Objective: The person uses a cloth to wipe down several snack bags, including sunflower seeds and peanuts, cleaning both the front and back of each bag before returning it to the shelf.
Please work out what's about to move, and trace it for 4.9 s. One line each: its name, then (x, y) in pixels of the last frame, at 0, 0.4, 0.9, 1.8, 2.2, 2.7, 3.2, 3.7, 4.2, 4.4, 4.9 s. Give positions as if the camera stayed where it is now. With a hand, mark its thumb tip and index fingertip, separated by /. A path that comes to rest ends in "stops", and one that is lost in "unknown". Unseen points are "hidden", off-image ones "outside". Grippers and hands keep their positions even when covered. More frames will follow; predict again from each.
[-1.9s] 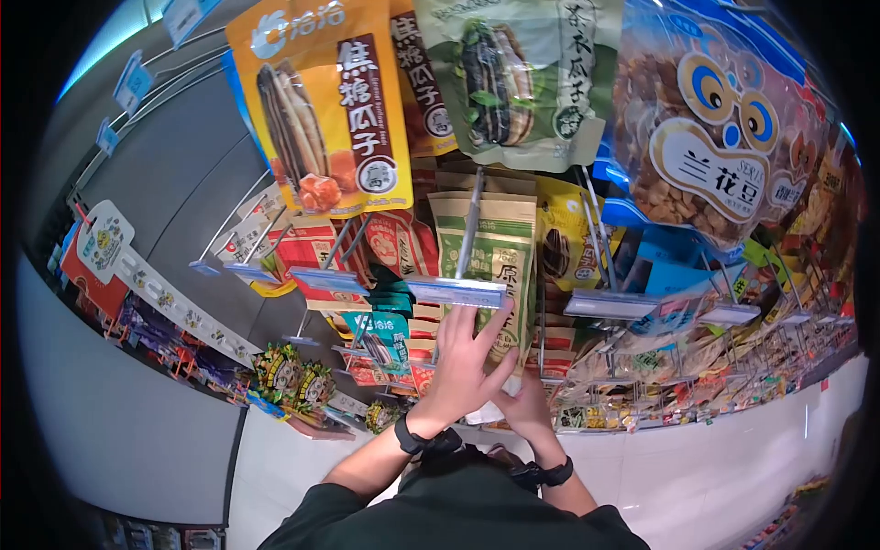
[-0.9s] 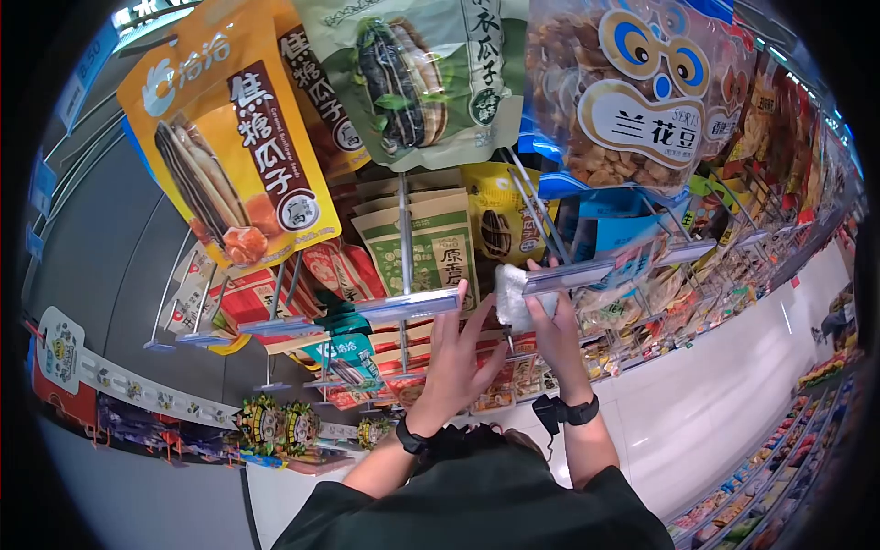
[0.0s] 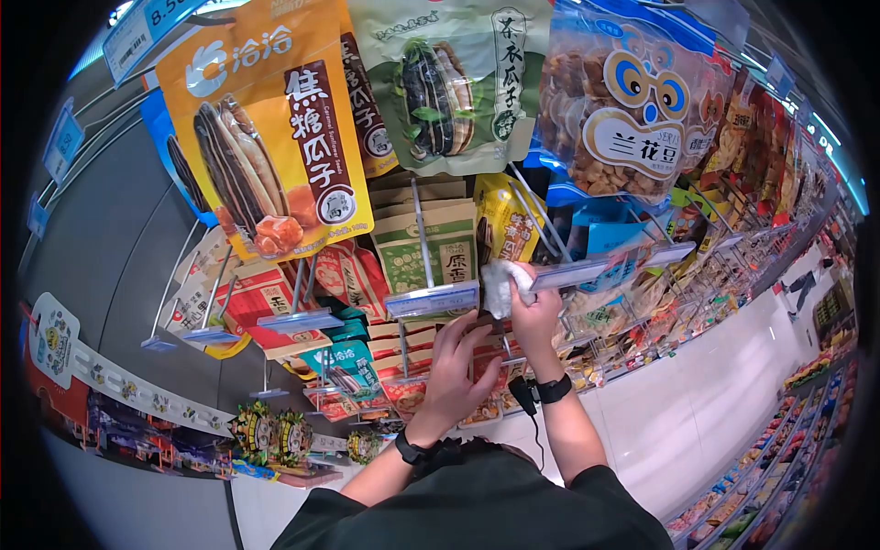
white cloth: (506, 286) (530, 318) (576, 411) (640, 435) (672, 436) (643, 476) (661, 438) (582, 494) (554, 459) (528, 498) (590, 435)
yellow sunflower seed bag: (507, 231) (518, 258) (543, 339) (622, 397) (646, 434) (615, 436) (618, 435) (529, 443) (527, 465) (532, 454) (558, 475)
left hand: (498, 362)/(489, 328) (496, 363)/(482, 325) (512, 385)/(539, 361) (610, 432)/(608, 407) (629, 466)/(624, 446) (595, 467)/(597, 442) (593, 463)/(589, 440) (525, 471)/(528, 425) (482, 498)/(513, 431) (485, 490)/(531, 428) (537, 489)/(555, 454)
right hand: (516, 287)/(518, 268) (541, 302)/(561, 294) (590, 391)/(622, 382) (640, 460)/(641, 437) (664, 460)/(674, 434) (646, 491)/(644, 480) (645, 450)/(636, 429) (588, 504)/(585, 484) (552, 491)/(545, 465) (545, 510)/(524, 503) (577, 459)/(587, 428)

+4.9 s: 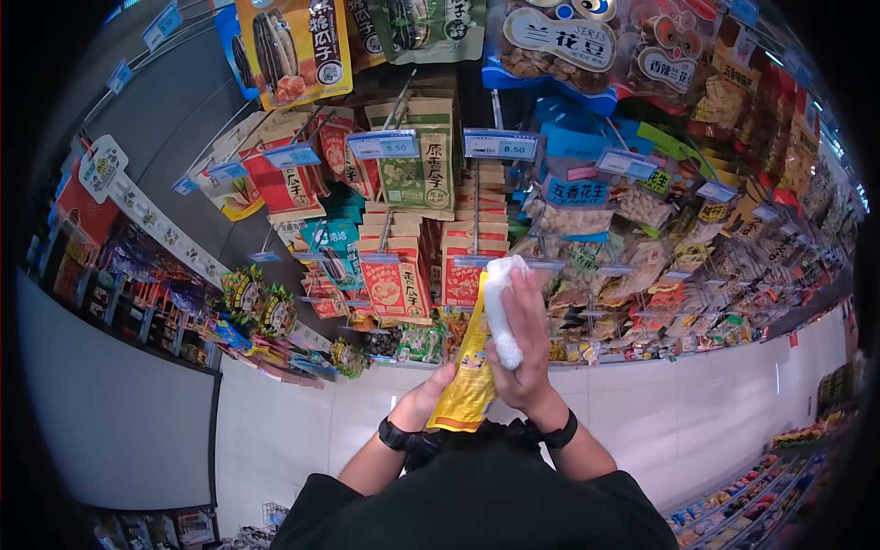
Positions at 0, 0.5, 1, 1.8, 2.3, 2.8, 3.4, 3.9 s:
white cloth: (503, 309) (453, 355) (573, 351) (538, 322) (518, 324) (497, 293) (482, 309) (515, 307)
yellow sunflower seed bag: (470, 357) (423, 318) (498, 282) (446, 273) (421, 265) (447, 297) (421, 258) (479, 231)
left hand: (443, 362)/(486, 353) (380, 314)/(441, 287) (454, 310)/(432, 280) (449, 303)/(445, 281) (430, 299)/(427, 277) (458, 322)/(457, 302) (435, 292)/(436, 285) (467, 256)/(467, 251)
right hand: (490, 339)/(496, 292) (460, 392)/(444, 353) (548, 342)/(558, 319) (526, 332)/(531, 297) (514, 327)/(511, 299) (497, 301)/(503, 268) (475, 314)/(474, 290) (504, 291)/(504, 286)

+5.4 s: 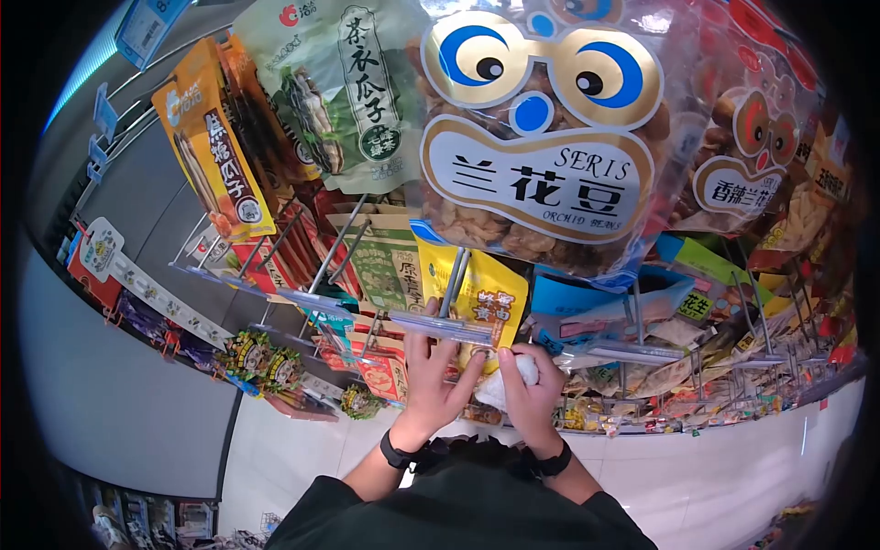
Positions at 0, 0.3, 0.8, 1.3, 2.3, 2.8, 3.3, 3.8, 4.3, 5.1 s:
white cloth: (506, 382) (523, 393) (572, 410) (585, 411) (564, 492) (595, 484) (526, 527) outside outside outside
yellow sunflower seed bag: (473, 298) (486, 297) (507, 273) (492, 248) stops
blue peanut bag: (588, 327) (588, 327) (588, 327) (586, 333) (545, 415) (495, 440) (523, 496) outside (537, 529) (556, 526)
left hand: (475, 359)/(455, 318) (503, 342)/(500, 297) (517, 298)/(511, 249) (511, 310)/(508, 277) (507, 459)/(526, 419) (478, 464)/(485, 439) (498, 524)/(502, 497) outside outside/(508, 536) outside/(491, 528)
right hand: (502, 357)/(510, 353) (522, 369)/(530, 357) (576, 389)/(588, 381) (600, 383)/(641, 355) (580, 464)/(590, 450) (622, 486)/(616, 465) (523, 546)/(515, 534) outside outside outside/(584, 549)

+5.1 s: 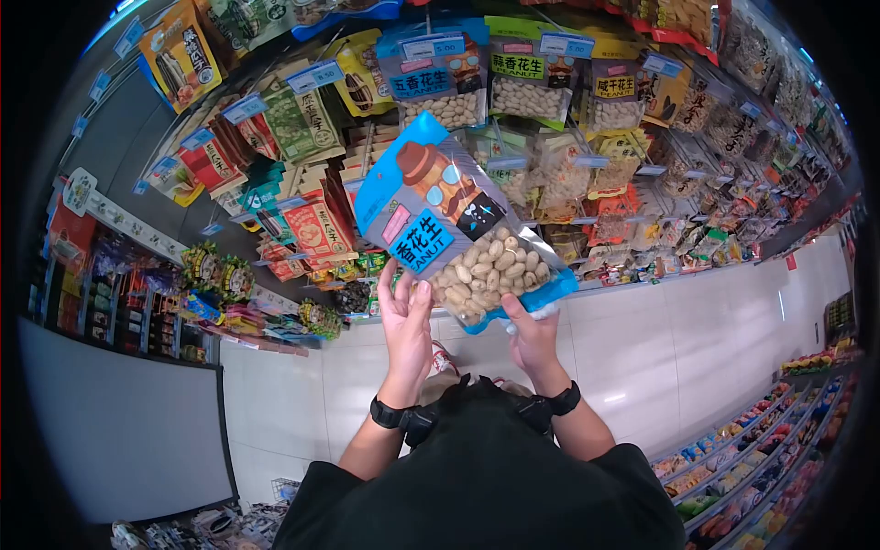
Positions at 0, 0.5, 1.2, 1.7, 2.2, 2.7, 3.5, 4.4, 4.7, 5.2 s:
white cloth: (533, 315) (435, 322) (432, 287) (429, 285) (407, 299) (485, 237) (434, 270) (504, 295) (530, 290) (534, 212)
blue peanut bag: (457, 224) (385, 256) (378, 261) (402, 276) (434, 275) (461, 273) (469, 277) (445, 257) (492, 198) (504, 116)
left hand: (415, 286)/(403, 259) (340, 307)/(408, 270) (339, 322)/(398, 284) (375, 337)/(415, 297) (424, 337)/(423, 298) (440, 328)/(429, 284) (443, 328)/(437, 289) (444, 301)/(403, 260) (475, 274)/(471, 223) (431, 104)/(421, 76)
right hand: (502, 299)/(511, 266) (445, 358)/(418, 327) (440, 315)/(420, 283) (447, 312)/(419, 275) (432, 322)/(402, 299) (482, 264)/(467, 231) (448, 299)/(421, 273) (496, 312)/(497, 290) (504, 279)/(530, 236) (534, 180)/(527, 165)

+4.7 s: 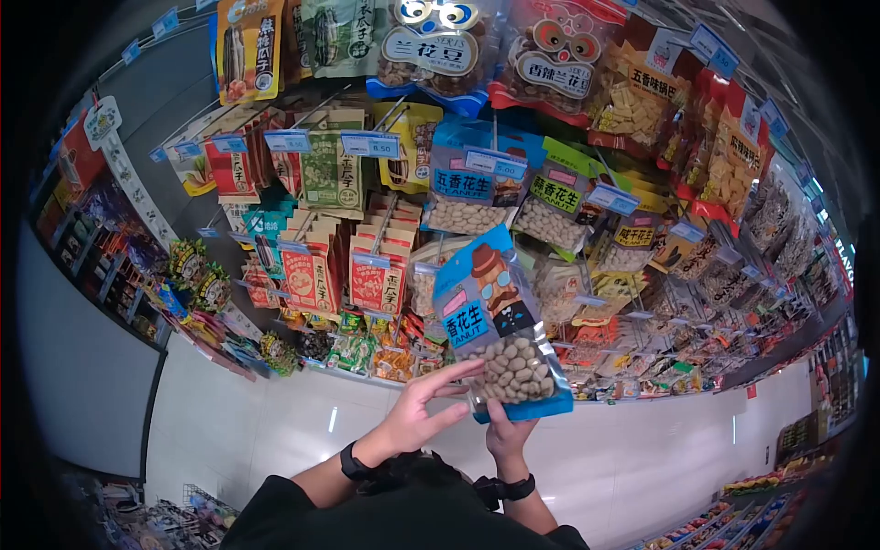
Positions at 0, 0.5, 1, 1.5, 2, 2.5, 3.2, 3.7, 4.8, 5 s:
white cloth: (506, 421) (528, 348) (521, 312) (493, 290) (483, 304) (524, 311) (558, 349) (578, 376) (639, 405) (631, 395)
blue peanut bag: (495, 327) (535, 257) (525, 229) (504, 217) (477, 215) (481, 194) stops
left hand: (468, 407)/(477, 358) (477, 230)/(472, 189) (479, 221)/(483, 186) (491, 217)/(499, 184) (498, 226)/(499, 192) (503, 247)/(508, 231) (552, 355)/(549, 319) (578, 390)/(574, 350) (620, 413)/(625, 399) (621, 413)/(623, 393)
right hand: (485, 405)/(520, 373) (539, 321)/(534, 298) (532, 297)/(535, 271) (497, 273)/(521, 259) (480, 297)/(489, 282) (525, 308)/(537, 295) (554, 358)/(561, 338) (597, 396)/(592, 381) (644, 413)/(650, 406) (637, 401)/(640, 398)

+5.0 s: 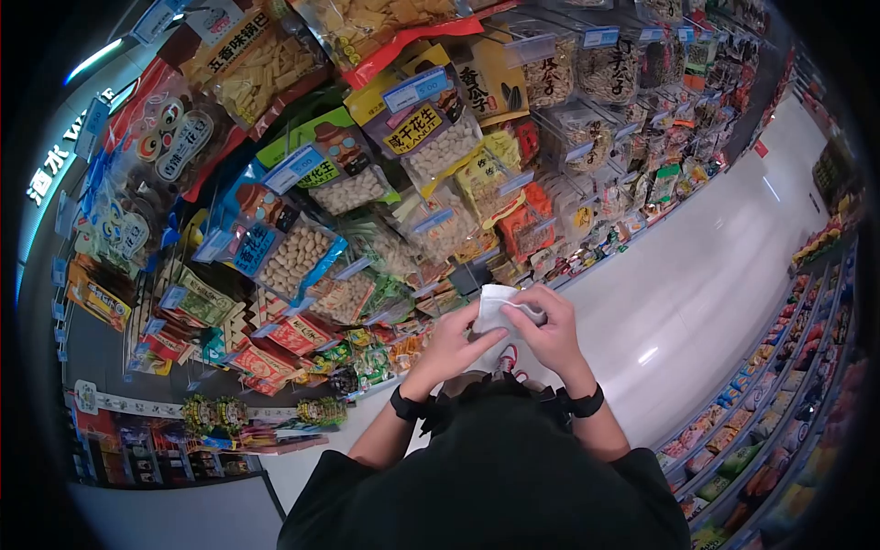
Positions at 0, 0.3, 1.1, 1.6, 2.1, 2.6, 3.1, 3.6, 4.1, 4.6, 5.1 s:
white cloth: (502, 309) (494, 308) (425, 260) (380, 221) (355, 196) (374, 226) (428, 203) (369, 298) (368, 269) (398, 271) (455, 245)
green peanut bag: (325, 165) (325, 165) (325, 165) (325, 165) (320, 164) (339, 203) (353, 242) (367, 254) (393, 256) (331, 272) (365, 261)
left hand: (504, 335)/(500, 307) (500, 323)/(496, 300) (417, 256)/(424, 244) (350, 236)/(335, 224) (328, 215)/(307, 204) (333, 243)/(310, 224) (361, 285)/(365, 267) (354, 288)/(373, 276) (377, 288)/(392, 278) (315, 306)/(327, 290) (340, 297)/(357, 289)
right hand: (508, 315)/(514, 308) (503, 278)/(510, 276) (430, 276)/(435, 233) (382, 214)/(386, 202) (357, 190)/(360, 181) (369, 212)/(374, 203) (431, 196)/(445, 193) (389, 313)/(355, 297) (389, 282)/(358, 261) (416, 285)/(390, 270) (436, 255)/(427, 251)

